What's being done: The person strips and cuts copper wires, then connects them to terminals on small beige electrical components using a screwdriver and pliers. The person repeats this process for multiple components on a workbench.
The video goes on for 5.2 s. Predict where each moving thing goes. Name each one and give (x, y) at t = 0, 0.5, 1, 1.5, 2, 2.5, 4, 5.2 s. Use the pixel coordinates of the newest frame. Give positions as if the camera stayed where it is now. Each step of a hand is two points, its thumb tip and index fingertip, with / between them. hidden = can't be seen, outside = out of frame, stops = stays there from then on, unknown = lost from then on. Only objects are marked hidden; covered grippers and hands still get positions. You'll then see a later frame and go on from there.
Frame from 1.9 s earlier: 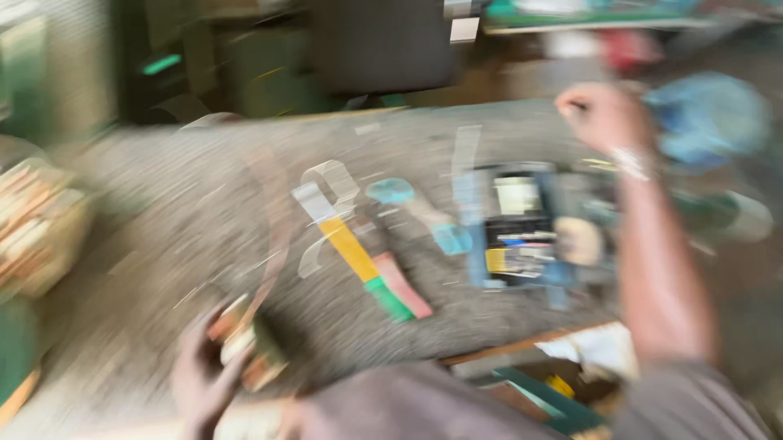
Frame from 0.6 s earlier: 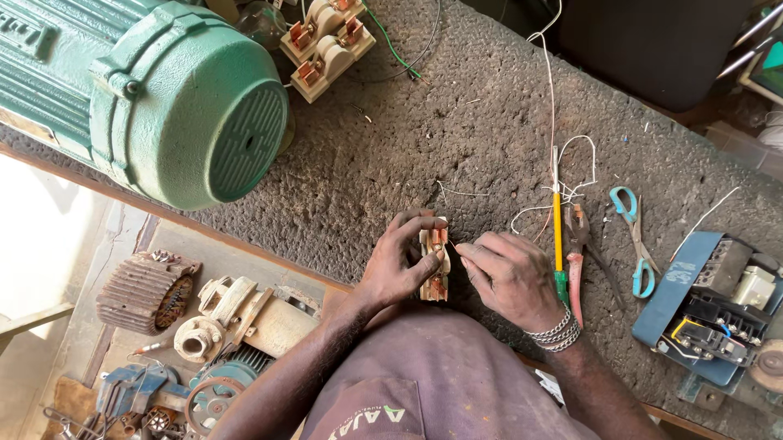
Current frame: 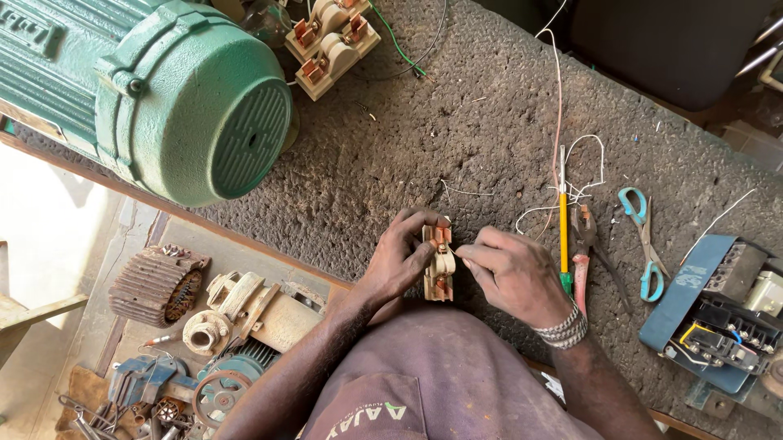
beige ceramic fuse carrier: (438, 262) (434, 251) (439, 266) (439, 256) (425, 259) (422, 225) (425, 226) (420, 220)
yellow screwdriver with green handle: (564, 235) (564, 235) (564, 235) (564, 235) (560, 236) (570, 253) (522, 294) (531, 283)
long white wire with stripped copper end: (560, 110) (534, 115) (471, 115) (456, 121) (490, 171) (588, 236) stops
left hand: (429, 248)/(443, 222) (439, 269)/(452, 218) (425, 245)/(430, 219) (424, 230)/(417, 222) (421, 270)/(387, 247) (402, 232)/(421, 213) (417, 232)/(424, 219) (409, 227)/(413, 217)
right hand: (465, 261)/(462, 254) (430, 257)/(438, 258) (369, 211)/(355, 209) (530, 221)/(544, 204) (539, 247)/(565, 247) (579, 296)/(575, 282) (547, 322)/(551, 295) (559, 300)/(549, 279)

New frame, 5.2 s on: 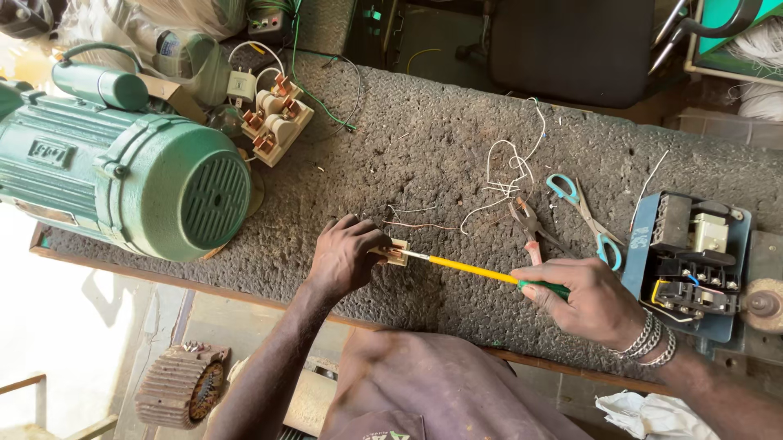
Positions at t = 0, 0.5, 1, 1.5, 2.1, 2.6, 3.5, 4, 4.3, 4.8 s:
beige ceramic fuse carrier: (391, 251) (393, 250) (394, 251) (396, 251) (396, 252) (393, 250) (367, 256) (365, 245) (366, 235) (386, 251)
yellow screwdriver with green handle: (483, 273) (484, 272) (482, 266) (480, 270) (477, 264) (484, 271) (441, 209) (437, 241) stops
long white wire with stripped copper end: (489, 205) (489, 205) (489, 205) (489, 205) (489, 205) (489, 205) (478, 177) (459, 143) (406, 145) (357, 124)
left hand: (383, 259)/(384, 249) (385, 259)/(384, 248) (394, 257)/(392, 245) (393, 259)/(391, 246) (392, 259)/(391, 249) (388, 259)/(390, 243) (391, 280)/(351, 216) (383, 299)/(374, 217) (383, 293)/(384, 198) (387, 296)/(398, 199)
right hand: (531, 291)/(518, 275) (530, 295)/(513, 275) (540, 295)/(519, 270) (536, 301)/(519, 278) (543, 293)/(514, 271) (531, 280)/(515, 273) (393, 243)/(378, 216) (415, 264)/(413, 254) (429, 249)/(422, 252) (430, 244)/(431, 243)

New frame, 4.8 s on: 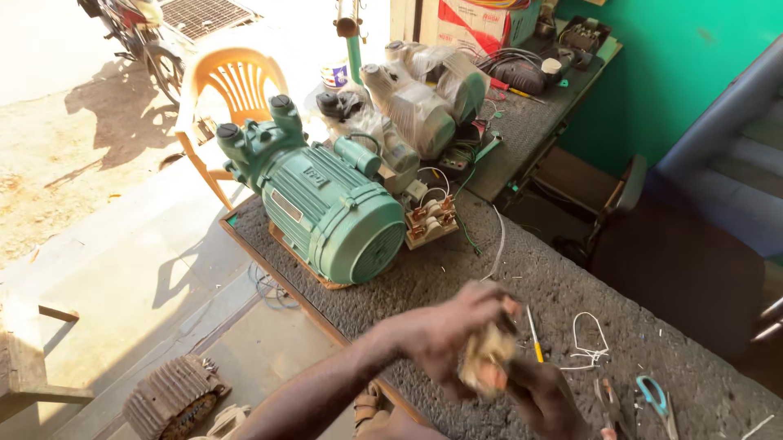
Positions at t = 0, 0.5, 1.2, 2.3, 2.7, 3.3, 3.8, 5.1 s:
beige ceramic fuse carrier: (489, 354) (471, 358) (415, 330) (390, 302) stops
beige ceramic fuse carrier: (432, 225) (432, 225) (432, 225) (496, 365) (495, 403) (493, 402) (489, 403) (510, 398)
long white wire with stripped copper end: (500, 251) (493, 281) (570, 283) (588, 287) (648, 370) (638, 392) (643, 396) (497, 303)
left hand: (463, 398)/(511, 319) (456, 408)/(491, 337) (415, 363)/(427, 305) (476, 358)/(471, 332) (496, 413)/(485, 374) (491, 410)/(493, 386) (488, 408)/(488, 384) (506, 387)/(502, 382)
right hand: (508, 377)/(506, 378) (501, 384)/(508, 402) (580, 323)/(583, 328) (488, 348)/(507, 353) (514, 400)/(512, 389) (508, 403)/(508, 389) (504, 401)/(507, 388) (746, 392)/(670, 404)

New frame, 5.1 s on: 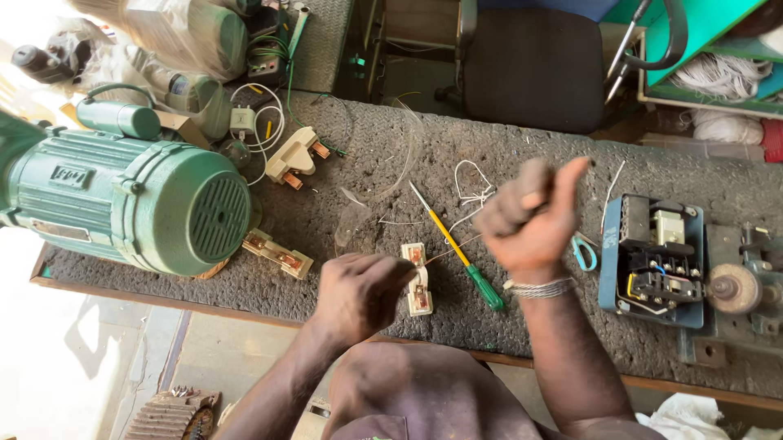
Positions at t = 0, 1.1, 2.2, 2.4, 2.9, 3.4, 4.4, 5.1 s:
long white wire with stripped copper end: (367, 202) (263, 213) (285, 225) (285, 224) (287, 221) (285, 224) (287, 223) (289, 230)
left hand: (410, 272)/(405, 269) (422, 271)/(406, 248) (411, 269)/(410, 266) (410, 269)/(410, 267) (416, 279)/(414, 266) (429, 290)/(419, 272) (431, 284)/(418, 267) (434, 282)/(418, 268)
right hand: (590, 163)/(540, 206) (416, 267)/(418, 262) (424, 259)/(420, 258) (423, 261)/(421, 257) (427, 263)/(426, 260) (429, 269)/(427, 267) (424, 272)/(415, 260) (420, 265)/(418, 257)

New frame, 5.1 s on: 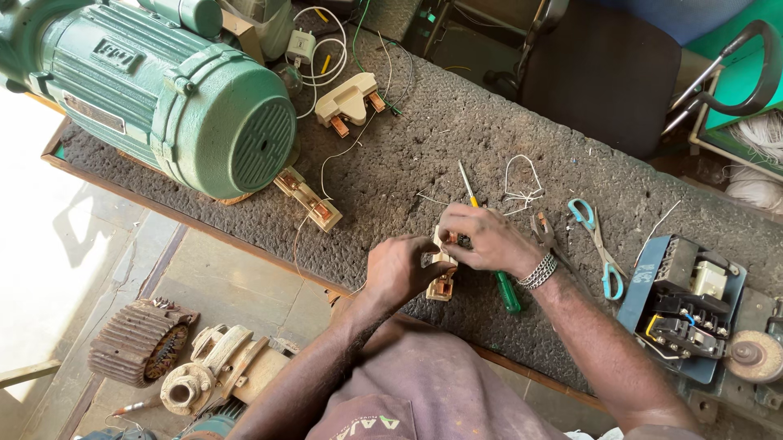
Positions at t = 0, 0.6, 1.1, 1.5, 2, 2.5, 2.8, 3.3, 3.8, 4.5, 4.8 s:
beige ceramic fuse carrier: (443, 263) (442, 263) (439, 263) (438, 264) (449, 260) (443, 251) (441, 248) (431, 250) (434, 253) stops
yellow screwdriver with green handle: (477, 208) (477, 208) (477, 208) (477, 208) (518, 228) (547, 252) (578, 282) (581, 295) (562, 282) (560, 274) (572, 266)
long white wire with stripped copper end: (323, 177) (323, 174) (325, 170) (323, 170) (320, 166) (306, 149) (297, 148) stops
left hand: (451, 269)/(437, 251) (449, 268)/(442, 246) (444, 269)/(439, 244) (444, 270)/(440, 253) (450, 290)/(450, 256) (431, 273)/(440, 244) (435, 257)/(441, 244) (422, 254)/(432, 244) (439, 266)/(431, 248) stops
right hand: (441, 248)/(441, 240) (457, 248)/(444, 231) (453, 256)/(442, 227) (490, 296)/(509, 272) (536, 270)/(534, 260) (545, 304)/(540, 298) (580, 341)/(575, 322) (581, 346)/(579, 321) (570, 332)/(565, 309) (576, 319)/(566, 297) (578, 313)/(576, 290)

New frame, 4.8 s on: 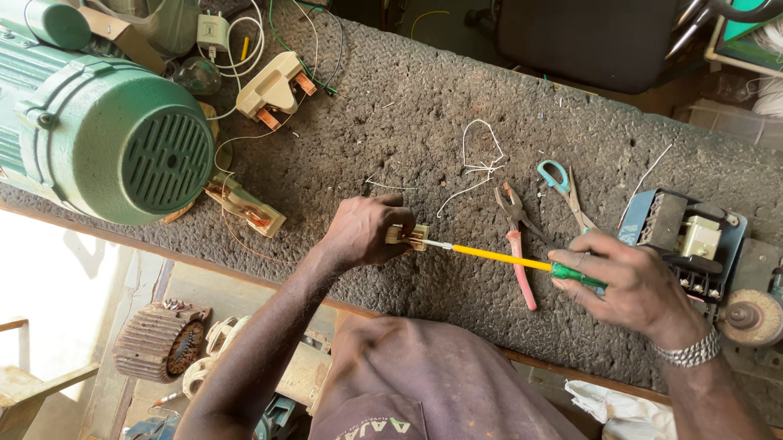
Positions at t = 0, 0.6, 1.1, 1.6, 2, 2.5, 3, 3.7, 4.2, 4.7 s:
beige ceramic fuse carrier: (407, 236) (410, 232) (414, 232) (414, 231) (414, 229) (415, 230) (414, 229) (369, 215) (412, 227) (392, 242)
yellow screwdriver with green handle: (510, 259) (510, 254) (512, 258) (512, 250) (514, 249) (512, 251) (514, 249) (521, 191) (537, 193) (537, 193)
long white wire with stripped copper end: (217, 158) (217, 158) (217, 158) (217, 158) (217, 158) (217, 158) (217, 158) (231, 220) (236, 226) (244, 227)
left hand: (414, 245)/(403, 231) (416, 244)/(402, 224) (418, 243)/(403, 227) (419, 240)/(403, 226) (420, 241)/(404, 225) (420, 240)/(405, 222) (421, 240)/(404, 222) (419, 229)/(417, 221) (416, 215)/(412, 204) (399, 273)/(375, 208)
right hand: (558, 285)/(555, 260) (560, 274)/(560, 246) (563, 270)/(554, 256) (585, 269)/(565, 261) (588, 269)/(561, 264) (567, 268)/(558, 249) (568, 264)/(558, 251) (527, 225)/(541, 202) (409, 229)/(418, 215) (398, 278)/(411, 249)

